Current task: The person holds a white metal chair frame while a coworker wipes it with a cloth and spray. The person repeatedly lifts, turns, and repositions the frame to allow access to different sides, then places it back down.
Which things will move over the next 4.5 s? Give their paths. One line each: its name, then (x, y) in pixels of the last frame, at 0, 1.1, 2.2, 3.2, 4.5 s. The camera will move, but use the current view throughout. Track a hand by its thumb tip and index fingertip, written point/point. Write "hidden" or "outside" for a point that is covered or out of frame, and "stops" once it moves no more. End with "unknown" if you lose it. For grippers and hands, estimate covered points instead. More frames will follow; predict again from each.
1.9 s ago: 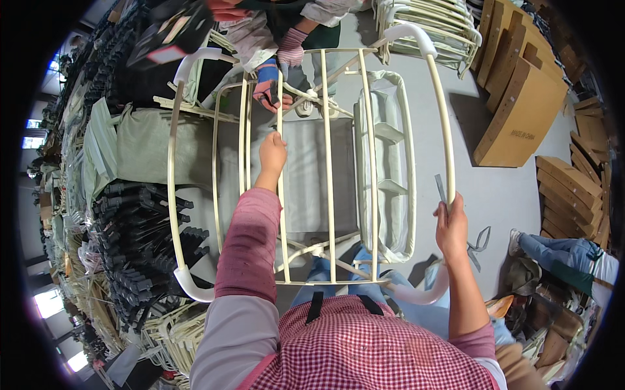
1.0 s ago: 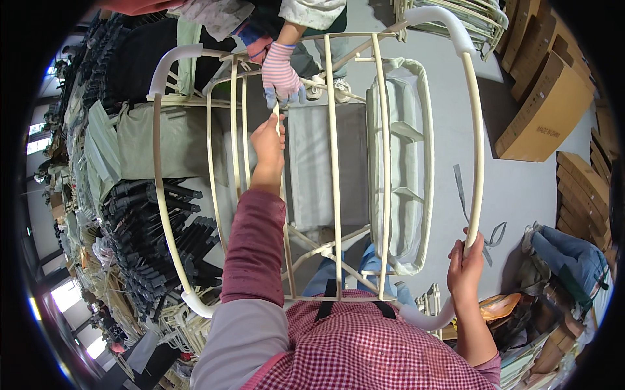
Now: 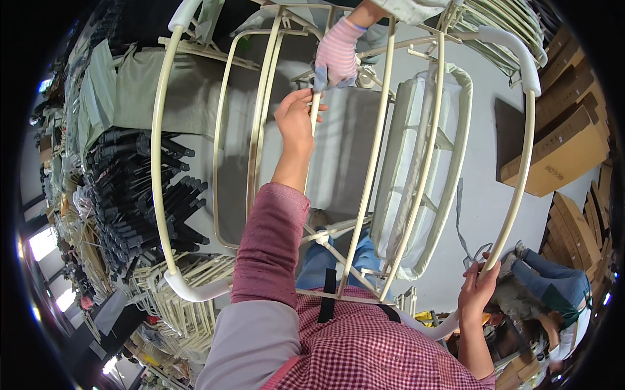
white metal tube frame: (338, 151) (333, 155) (335, 159) (335, 165) (325, 206)
left hand: (303, 104)/(313, 92) (323, 81)/(323, 96) (307, 146)/(303, 141) (207, 249)/(200, 249) (192, 245)/(185, 240)
right hand: (477, 264)/(484, 256) (477, 263)/(485, 254) (476, 256)/(485, 256) (480, 248)/(489, 247) (497, 223)/(499, 210)

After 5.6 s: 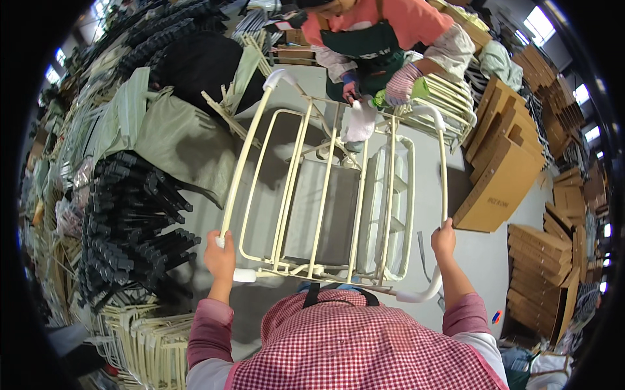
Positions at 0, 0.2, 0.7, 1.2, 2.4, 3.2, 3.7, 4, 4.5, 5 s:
white metal tube frame: (334, 197) (337, 194) (337, 196) (340, 194) (338, 188) (339, 189) (338, 185) stops
white cloth: (359, 122) (359, 122) (359, 122) (359, 122) (359, 122) (375, 143) (362, 159) (354, 138) (346, 134) (343, 129)
left hand: (228, 234)/(218, 234) (228, 234)/(218, 234) (225, 233)/(216, 234) (221, 233)/(213, 236) (218, 236)/(211, 240) (216, 237)/(211, 241) (219, 244)/(212, 245) (307, 227)/(295, 210) (328, 218)/(322, 213) (325, 217)/(322, 213)
right hand: (441, 229)/(445, 225) (441, 229)/(445, 225) (439, 228)/(443, 225) (436, 228)/(441, 226) (334, 178)/(332, 152) (391, 140)/(390, 144) (364, 165)/(371, 166) (338, 152)/(342, 147) (334, 149)/(335, 146) (332, 156)/(332, 152)

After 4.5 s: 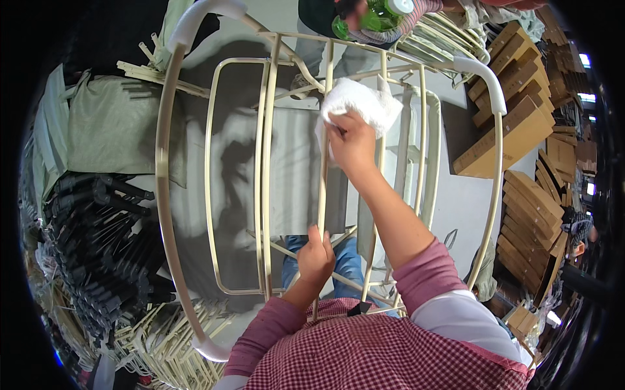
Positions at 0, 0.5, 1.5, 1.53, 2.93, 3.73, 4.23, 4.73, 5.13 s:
white metal tube frame: (337, 175) (336, 172) (340, 182) (341, 185) (333, 234) (269, 239) (301, 256) (343, 281) (344, 200)
white cloth: (357, 109) (354, 102) (375, 282) (378, 283) (252, 186) (210, 176) (222, 263) (124, 299) hidden
left hand: (327, 233)/(317, 225) (324, 232)/(318, 224) (316, 267)/(303, 249) (316, 272)/(303, 254) (210, 325)/(197, 326) (222, 329)/(205, 329) (226, 338)/(208, 328) (74, 302)/(61, 293) (174, 290)/(180, 285)
right hand: (330, 122)/(329, 116) (329, 142)/(327, 134) (372, 261)/(372, 254) (369, 257)/(369, 250) (269, 198)/(257, 189) (280, 166)/(266, 159) (267, 246)/(262, 242) (270, 327)/(257, 298) (455, 292)/(457, 293)

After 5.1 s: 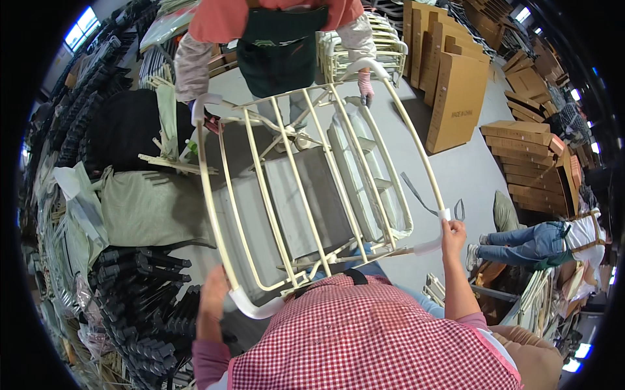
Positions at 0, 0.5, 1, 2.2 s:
white metal tube frame: (314, 185) (323, 186) (318, 181) (333, 144)
left hand: (215, 270)/(220, 268) (235, 276)/(235, 281) (228, 279)/(228, 283) (222, 245)/(214, 242)
right hand: (442, 219)/(447, 221) (430, 221)/(435, 222) (437, 218)/(441, 217) (434, 192)/(437, 190)

